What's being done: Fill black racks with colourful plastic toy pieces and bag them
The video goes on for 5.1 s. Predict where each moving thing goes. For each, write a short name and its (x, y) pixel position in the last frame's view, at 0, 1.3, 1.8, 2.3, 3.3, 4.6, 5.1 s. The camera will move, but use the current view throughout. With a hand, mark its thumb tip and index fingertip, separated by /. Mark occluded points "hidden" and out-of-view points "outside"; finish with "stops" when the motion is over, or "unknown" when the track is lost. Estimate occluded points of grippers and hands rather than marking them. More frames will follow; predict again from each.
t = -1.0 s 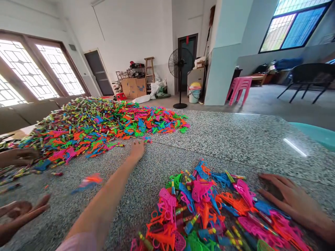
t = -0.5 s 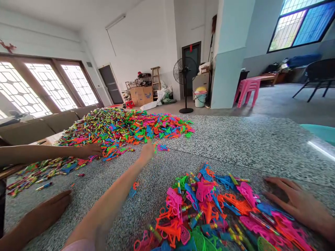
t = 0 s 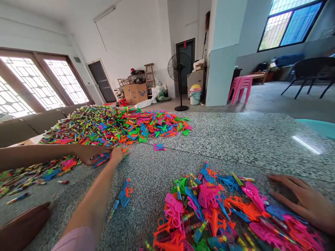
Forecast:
right hand: (271, 193)/(266, 178) (264, 189)/(262, 177) unknown

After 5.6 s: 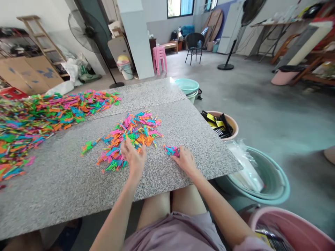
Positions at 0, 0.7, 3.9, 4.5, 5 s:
black plastic rack: hidden hidden (270, 240) (321, 206) (171, 164)
pink and blue toy gun: (172, 151) (162, 171) hidden hidden hidden
left hand: (150, 145)/(139, 140) (164, 167)/(162, 168) (199, 169)/(194, 153) (195, 168)/(189, 155) (159, 190)/(161, 180)
right hand: (175, 154)/(178, 150) (173, 168)/(172, 167) (266, 236)/outside (303, 213)/(316, 207) (134, 179)/(128, 173)

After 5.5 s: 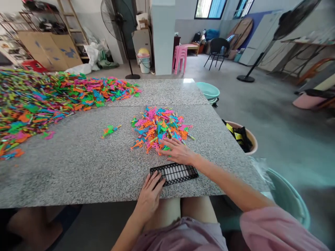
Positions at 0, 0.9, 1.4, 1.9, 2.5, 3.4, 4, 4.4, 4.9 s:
black plastic rack: (174, 174) (182, 172) (182, 172) (182, 172) (178, 174) (185, 173) (179, 177) (180, 175) (182, 175)
pink and blue toy gun: hidden (169, 168) (164, 176) (160, 182) stops
green toy gun with orange tip: hidden hidden hidden (170, 149) (170, 149) (164, 167) stops
pink toy gun with orange cap: hidden hidden hidden hidden hidden hidden hidden (174, 141) (167, 183)
left hand: (157, 189)/(166, 180) (197, 204)/(188, 181) unknown
right hand: (170, 155)/(161, 151) (170, 173)/(172, 171) unknown

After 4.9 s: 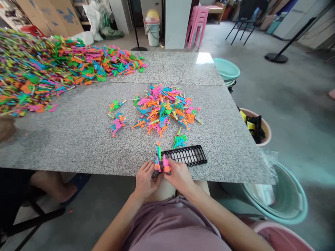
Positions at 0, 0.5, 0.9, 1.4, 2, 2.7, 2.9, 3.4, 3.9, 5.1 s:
black plastic rack: (182, 158) (180, 160) (182, 158) (181, 159) (181, 159) (178, 148) (178, 148) (176, 147) (177, 148) (179, 149)
pink and blue toy gun: (157, 162) (157, 162) (157, 162) (157, 162) (155, 163) (157, 160) (158, 160) (158, 155) stops
pink toy gun with orange cap: (166, 164) (161, 164) (161, 164) (161, 164) (163, 166) (164, 165) (165, 164) (192, 145) (202, 151) (219, 167)
green and blue toy gun: (179, 141) (179, 141) (172, 147) (162, 154) (161, 147) stops
left hand: (161, 171)/(160, 169) (160, 171)/(160, 170) (158, 172)/(160, 169) (154, 171)/(151, 162) (161, 171)/(165, 157) (163, 165)/(165, 152) (162, 163)/(165, 151) (162, 165)/(154, 158) (161, 161)/(161, 161) (224, 162)/(213, 157)
right hand: (165, 171)/(163, 167) (179, 131)/(177, 133) (163, 153)/(164, 146) (162, 157)/(158, 152) (163, 175)/(158, 170) (167, 175)/(161, 170) (166, 170)/(166, 161) (186, 153)/(189, 145) (161, 163)/(161, 162) (236, 180)/(227, 169)

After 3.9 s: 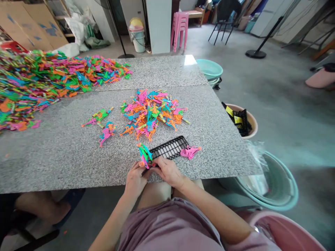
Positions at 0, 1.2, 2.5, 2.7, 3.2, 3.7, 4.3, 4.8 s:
pink toy gun with orange cap: (189, 151) (204, 168) (170, 154) (164, 164) (156, 168) (152, 167) (144, 161) (144, 162)
left hand: (151, 167)/(152, 167) (205, 160)/(197, 156) (146, 164)/(145, 154) (146, 160)/(150, 155) (145, 160)/(151, 154) (145, 163)/(150, 157) (145, 166)/(148, 152) (150, 161)/(153, 155)
right hand: (151, 169)/(150, 167) (219, 177)/(210, 166) (163, 161)/(161, 160) (156, 168)/(154, 165) (153, 168)/(154, 167) (153, 167)/(153, 166) (154, 165)/(152, 160) (156, 170)/(151, 159)

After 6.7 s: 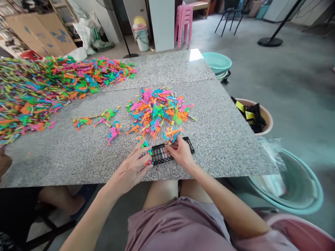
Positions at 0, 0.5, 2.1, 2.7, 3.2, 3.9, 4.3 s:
orange and blue toy gun: (172, 134) (159, 155) (148, 159) (148, 159) (148, 159) (148, 159) hidden
orange toy gun: hidden hidden (183, 113) (183, 113) (186, 112) (160, 152) (149, 158)
left hand: (149, 163)/(153, 162) (150, 163)/(153, 161) (153, 163)/(153, 161) (152, 163)/(154, 159) (152, 161)/(151, 159) (151, 162)/(153, 157) (151, 163)/(155, 152)
right hand: (168, 140)/(169, 137) (157, 163)/(156, 158) unknown

